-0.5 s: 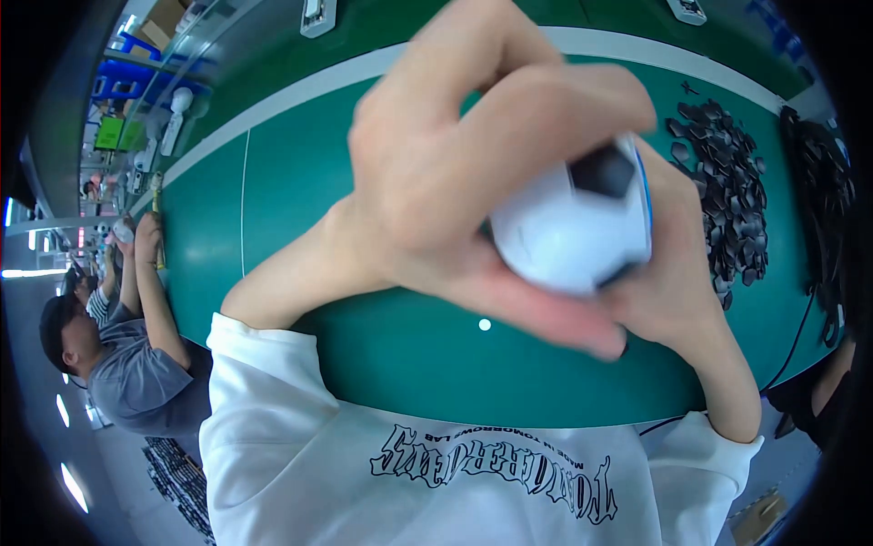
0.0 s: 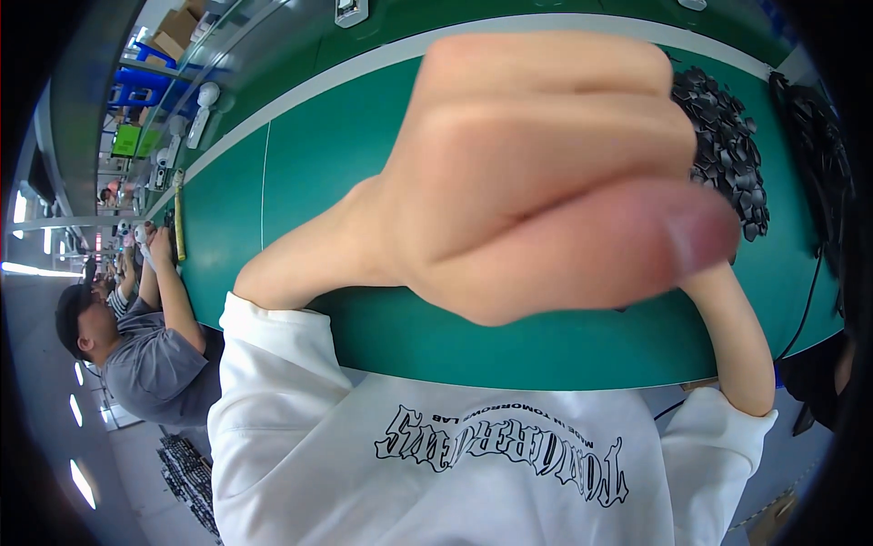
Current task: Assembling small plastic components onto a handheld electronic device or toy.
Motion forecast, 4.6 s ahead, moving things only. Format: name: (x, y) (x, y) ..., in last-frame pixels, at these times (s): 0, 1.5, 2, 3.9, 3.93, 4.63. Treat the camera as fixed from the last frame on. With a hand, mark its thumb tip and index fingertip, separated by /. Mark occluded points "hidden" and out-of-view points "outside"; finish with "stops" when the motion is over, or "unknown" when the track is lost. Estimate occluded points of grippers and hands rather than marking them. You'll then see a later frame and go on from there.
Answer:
handheld device with soccer-ball head: hidden (603, 136) (648, 184) (630, 231) (624, 223) outside
handheld device with soccer-ball head: (202, 113) (202, 113) (202, 113) (202, 113) (202, 113) (288, 45)
left hand: (618, 266)/(610, 147) (452, 242)/(485, 114) (423, 313)/(495, 139) (550, 275)/(660, 146) (545, 225)/(648, 117) (315, 21)/(299, 5)
right hand: (547, 221)/(529, 160) (572, 261)/(577, 102) (660, 340)/(686, 155) (584, 330)/(609, 127) (573, 322)/(597, 115) outside

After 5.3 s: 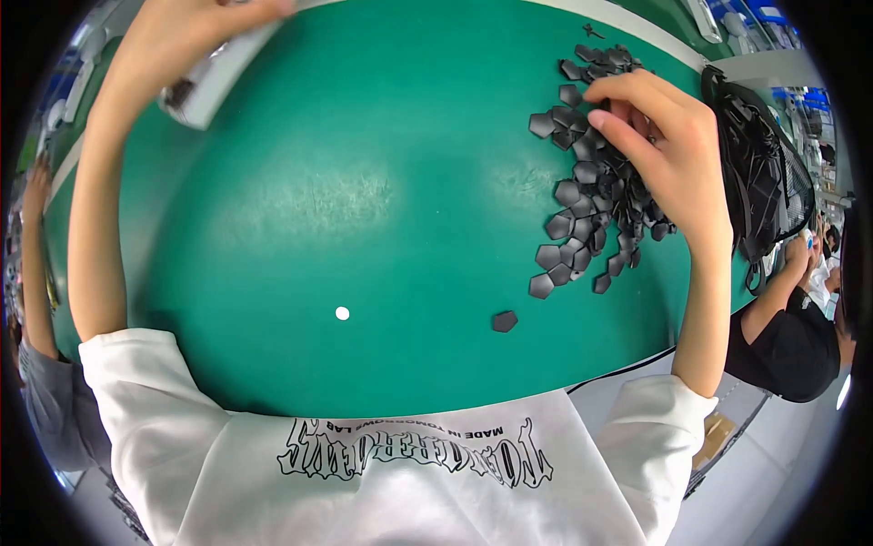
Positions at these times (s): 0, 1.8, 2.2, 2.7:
handheld device with soccer-ball head: (225, 61) (515, 153) (367, 143) (430, 73)
left hand: (274, 9)/(237, 6) (560, 110)/(626, 56) (438, 104)/outside (377, 122)/(466, 23)
right hand: (597, 127)/(594, 103) (545, 126)/(574, 41) (437, 109)/(433, 6) (576, 130)/(556, 94)

